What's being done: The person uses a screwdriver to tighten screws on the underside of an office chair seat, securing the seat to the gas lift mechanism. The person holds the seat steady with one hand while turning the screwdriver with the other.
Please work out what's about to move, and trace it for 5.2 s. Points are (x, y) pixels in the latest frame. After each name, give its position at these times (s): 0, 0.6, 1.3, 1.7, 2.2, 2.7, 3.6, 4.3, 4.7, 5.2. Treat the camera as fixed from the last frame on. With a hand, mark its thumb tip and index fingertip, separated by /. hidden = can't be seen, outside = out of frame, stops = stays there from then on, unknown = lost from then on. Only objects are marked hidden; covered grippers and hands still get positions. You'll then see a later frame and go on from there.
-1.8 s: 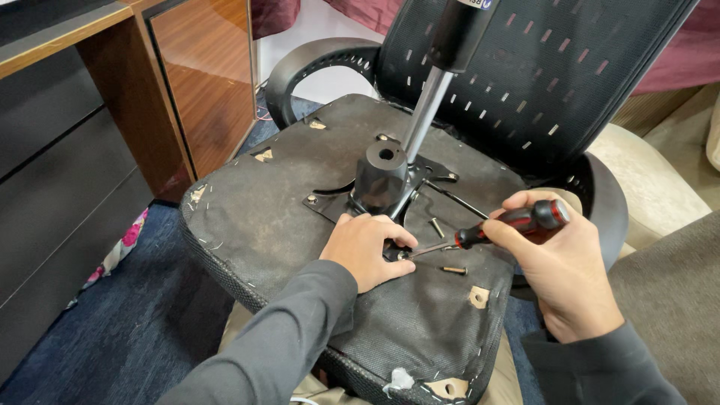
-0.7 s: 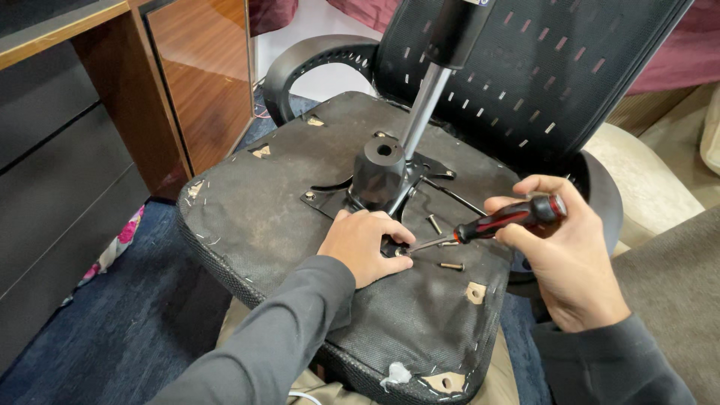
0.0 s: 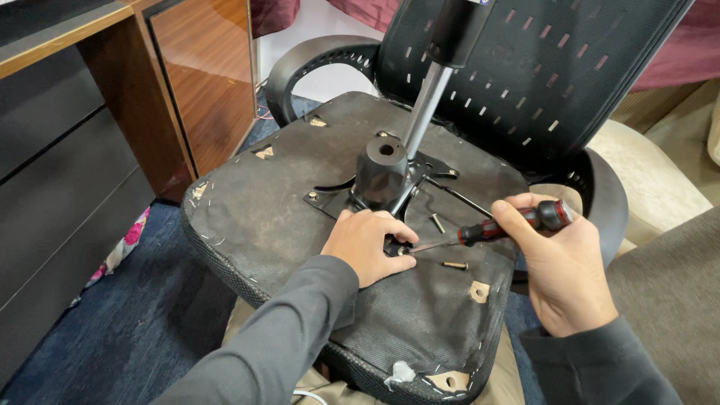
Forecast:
left hand: (411, 263)/(410, 244) (408, 265)/(409, 246) (409, 263)/(408, 246) (410, 265)/(409, 246) (410, 264)/(410, 245) (410, 263)/(409, 245) (411, 265)/(411, 245) (410, 264)/(404, 242) (407, 265)/(399, 253) (407, 264)/(400, 251)
right hand: (501, 204)/(508, 200) (484, 232)/(495, 207) (489, 219)/(502, 204) (491, 212)/(506, 199) (491, 217)/(506, 199) (497, 231)/(514, 196) (472, 219)/(481, 212) (494, 220)/(501, 209) (478, 216)/(482, 215) (484, 220)/(496, 203)

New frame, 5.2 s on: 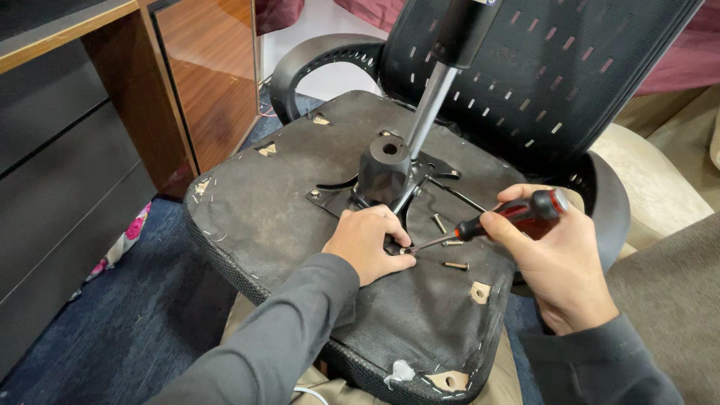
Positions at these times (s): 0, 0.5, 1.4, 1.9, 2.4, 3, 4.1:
right hand: (489, 221)/(501, 203) (480, 219)/(492, 213) (476, 222)/(478, 221) (486, 232)/(500, 202) (498, 224)/(513, 199) (484, 220)/(494, 205) (479, 231)/(497, 207)

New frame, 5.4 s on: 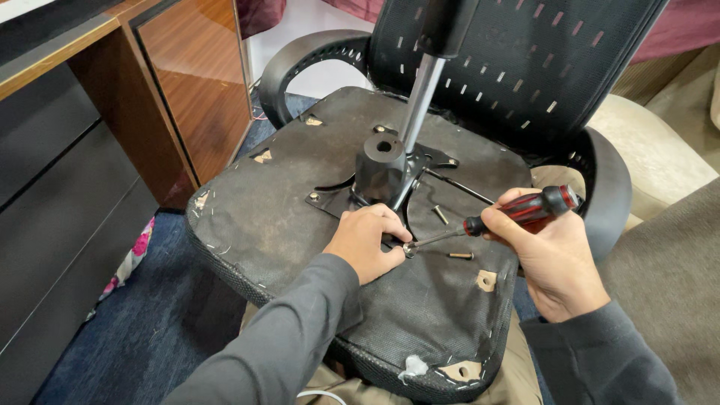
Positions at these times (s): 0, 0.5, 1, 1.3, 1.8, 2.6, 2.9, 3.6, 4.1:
red and black screwdriver: (506, 216) (502, 208) (503, 212) (503, 215) (504, 217) (504, 220) (503, 222) (504, 222) (502, 230)
right hand: (489, 214)/(500, 205) (481, 209)/(487, 201) (482, 207)/(492, 197) (483, 217)/(490, 208) (478, 209)/(481, 205) (484, 219)/(490, 212) (484, 220)/(494, 213) (478, 215)/(484, 216) (477, 221)/(486, 217)

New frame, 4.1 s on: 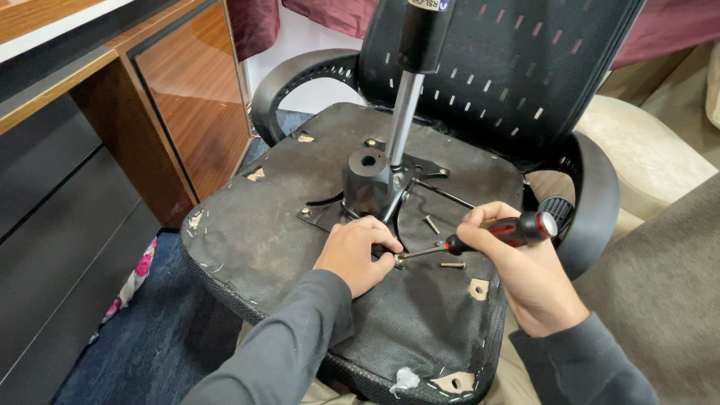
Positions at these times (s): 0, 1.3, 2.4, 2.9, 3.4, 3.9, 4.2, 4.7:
red and black screwdriver: (486, 237) (481, 227) (479, 221) (484, 220) (483, 225) (482, 224) (479, 219) (481, 216)
right hand: (461, 230)/(471, 225) (458, 232)/(465, 217) (460, 227)/(467, 215) (471, 225)/(481, 204) (471, 237)/(476, 212) (474, 228)/(486, 206) (464, 231)/(472, 213) (473, 226)/(477, 204)

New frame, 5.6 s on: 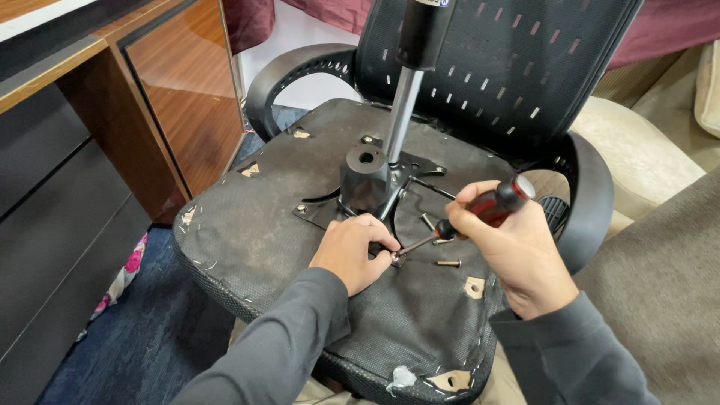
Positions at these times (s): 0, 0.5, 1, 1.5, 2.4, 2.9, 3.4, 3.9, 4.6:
right hand: (454, 215)/(460, 204) (468, 232)/(480, 203) (464, 222)/(470, 205) (451, 212)/(456, 219) (459, 221)/(466, 207) (460, 229)/(464, 199) (443, 221)/(451, 214) (455, 221)/(466, 211) (442, 224)/(450, 218)

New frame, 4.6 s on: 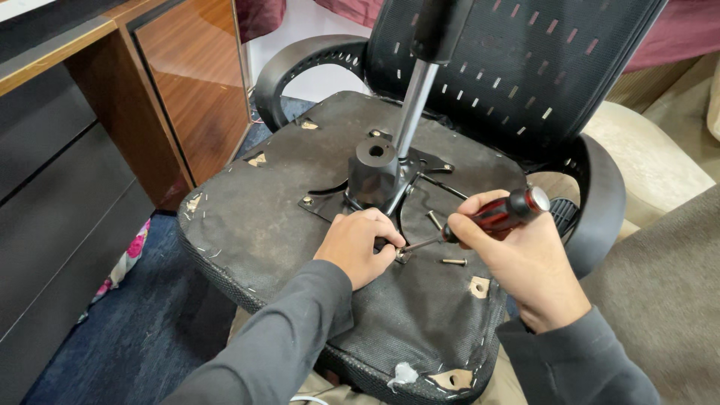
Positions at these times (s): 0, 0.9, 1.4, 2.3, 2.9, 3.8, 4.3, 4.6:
red and black screwdriver: (481, 220) (496, 229) (499, 232) (496, 231) (497, 230) (491, 224) (487, 214) (490, 216)
right hand: (453, 222)/(462, 216) (472, 224)/(482, 216) (478, 224)/(488, 220) (470, 224)/(479, 219) (470, 223)/(480, 217) (468, 220)/(481, 214) (470, 211)/(478, 198) (475, 207)/(481, 202)

